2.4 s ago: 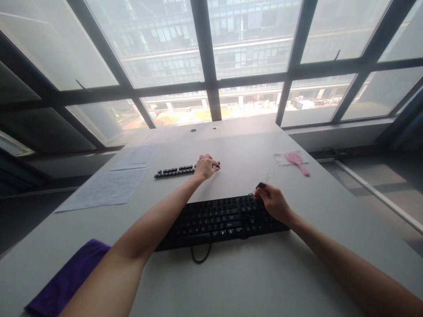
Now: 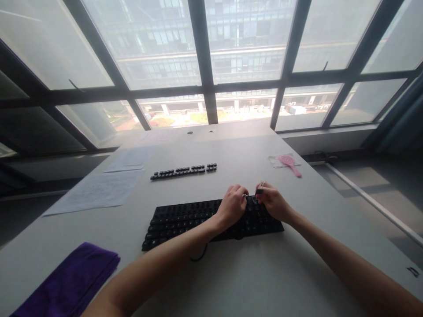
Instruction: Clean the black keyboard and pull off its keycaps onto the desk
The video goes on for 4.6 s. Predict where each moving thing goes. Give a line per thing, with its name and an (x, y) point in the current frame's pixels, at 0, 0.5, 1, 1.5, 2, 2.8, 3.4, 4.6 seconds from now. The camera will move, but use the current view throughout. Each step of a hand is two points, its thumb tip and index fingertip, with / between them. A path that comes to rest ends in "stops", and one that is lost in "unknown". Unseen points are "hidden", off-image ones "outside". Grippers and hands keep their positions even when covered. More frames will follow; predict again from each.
keycap puller with black handle: (260, 190) (261, 194) (267, 192) (269, 188) (267, 188) (267, 188) (274, 185) (266, 193)
black keycap: hidden hidden hidden (259, 198) (237, 180) (219, 166) hidden (221, 168)
left hand: (244, 198)/(250, 198) (257, 206)/(257, 205) (261, 202)/(261, 202) (259, 204)/(263, 197) (239, 182)/(239, 179) (220, 168)/(220, 167) (234, 173)/(235, 171) (253, 197)/(257, 199)
right hand: (257, 194)/(259, 201) (259, 196)/(259, 203) (264, 194)/(262, 200) (265, 190)/(263, 196) (263, 189)/(260, 198) (262, 190)/(260, 199) (269, 186)/(267, 190) (263, 196)/(263, 202)

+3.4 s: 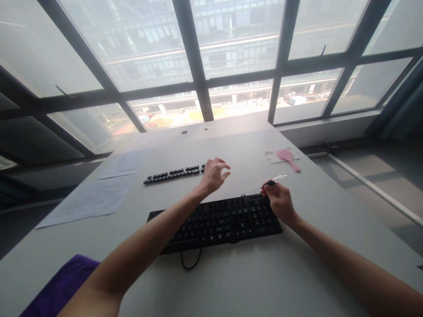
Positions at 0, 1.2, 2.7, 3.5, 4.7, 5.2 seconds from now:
keycap puller with black handle: (270, 183) (262, 193) (265, 192) (267, 187) (263, 190) (263, 190)
black keycap: hidden hidden (252, 201) (257, 196) (218, 166) (218, 166)
left hand: (229, 173)/(230, 171) (249, 197)/(254, 199) (255, 202)/(259, 197) (258, 202)/(264, 198) (221, 168)/(219, 166) (220, 169)/(219, 165)
right hand: (265, 185)/(264, 189) (259, 195)/(259, 202) (263, 194)/(260, 199) (264, 189)/(261, 195) (260, 193)/(258, 200) (260, 193)/(258, 200)

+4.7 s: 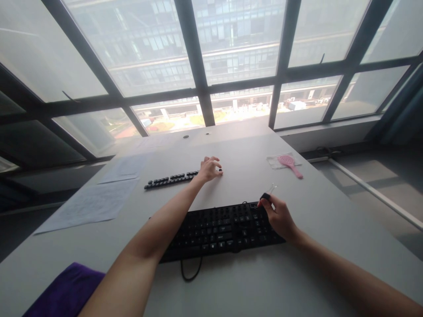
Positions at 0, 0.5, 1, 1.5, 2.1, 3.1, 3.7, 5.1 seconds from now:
keycap puller with black handle: (266, 196) (266, 197) (276, 191) (271, 196) (267, 203) (278, 201) (279, 194) (275, 197)
black keycap: hidden hidden hidden hidden hidden (266, 206) (267, 202) (224, 170)
left hand: (222, 173)/(221, 171) (221, 174)/(220, 170) (229, 172)/(229, 170) (256, 205)/(262, 208) (261, 209)/(264, 208) (270, 208)/(271, 205) (267, 209)/(274, 206) (223, 172)/(226, 165)
right hand: (262, 200)/(261, 207) (263, 199)/(261, 207) (272, 193)/(270, 197) (268, 199)/(269, 206) (267, 204)/(267, 211) (275, 202)/(271, 207) (275, 197)/(272, 202) (272, 200)/(268, 206)

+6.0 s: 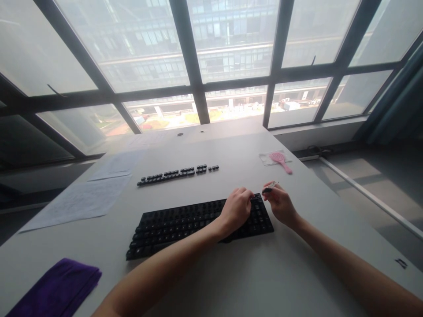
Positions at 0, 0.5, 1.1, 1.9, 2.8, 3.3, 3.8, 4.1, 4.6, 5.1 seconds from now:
keycap puller with black handle: (267, 190) (265, 194) (269, 190) (270, 193) (270, 189) (268, 189) (268, 189) (268, 189) (271, 189) (257, 208)
black keycap: hidden hidden hidden (258, 198) (257, 195) (223, 165) (221, 166) (221, 165) (221, 169) (221, 169)
left hand: (249, 199)/(255, 200) (262, 206)/(260, 201) (264, 202)/(263, 200) (261, 201)/(264, 197) (256, 194)/(257, 191) (223, 167)/(225, 165) (222, 168)/(222, 163) (222, 168)/(222, 163) (211, 158)/(212, 156) (137, 226)/(144, 221)
right hand: (265, 192)/(263, 198) (263, 196)/(263, 202) (266, 193)/(266, 199) (267, 195)/(263, 198) (267, 190)/(265, 198) (265, 191)/(262, 199) (265, 191)/(262, 200) (264, 191)/(262, 199) (267, 191)/(263, 197) (253, 213)/(250, 215)

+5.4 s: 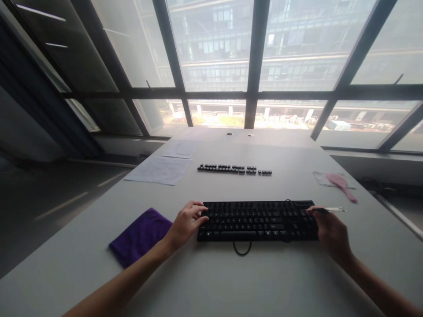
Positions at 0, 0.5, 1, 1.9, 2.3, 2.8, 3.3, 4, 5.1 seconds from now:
keycap puller with black handle: (322, 210) (241, 195) (230, 198) (229, 198) (230, 198) (231, 198) (233, 197) (212, 206) (216, 205)
black keycap: hidden hidden (205, 216) (197, 172) stops
left hand: (207, 217)/(208, 212) (208, 218)/(212, 217) (206, 218)/(211, 217) (199, 174)/(197, 169) (200, 174)/(195, 169) (201, 174)/(196, 169) (201, 172)/(194, 168) (206, 206)/(211, 206) (214, 215)/(215, 213)
right hand: (315, 213)/(310, 213) (237, 198)/(234, 203) (229, 199)/(227, 207) (227, 201)/(227, 209) (228, 201)/(227, 209) (228, 201)/(227, 208) (230, 200)/(228, 207) (213, 209)/(212, 216) (216, 207)/(215, 215)

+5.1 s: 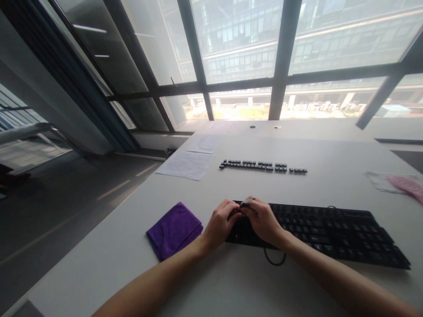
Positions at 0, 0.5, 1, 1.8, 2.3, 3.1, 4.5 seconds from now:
keycap puller with black handle: (245, 204) (249, 197) (248, 196) (248, 197) (248, 197) (249, 197) (247, 205)
black keycap: (238, 210) (242, 205) (224, 171) (225, 169) stops
left hand: (242, 214)/(243, 212) (240, 211)/(243, 209) (226, 173)/(225, 172) (227, 171)/(224, 173) (227, 169)/(225, 171) (233, 173)/(229, 175) (247, 217)/(245, 217)
right hand: (244, 206)/(243, 215) (247, 199)/(245, 206) (247, 199)/(244, 205) (246, 200)/(243, 207) (246, 200)/(244, 208) (248, 201)/(250, 210) (247, 210)/(248, 219)

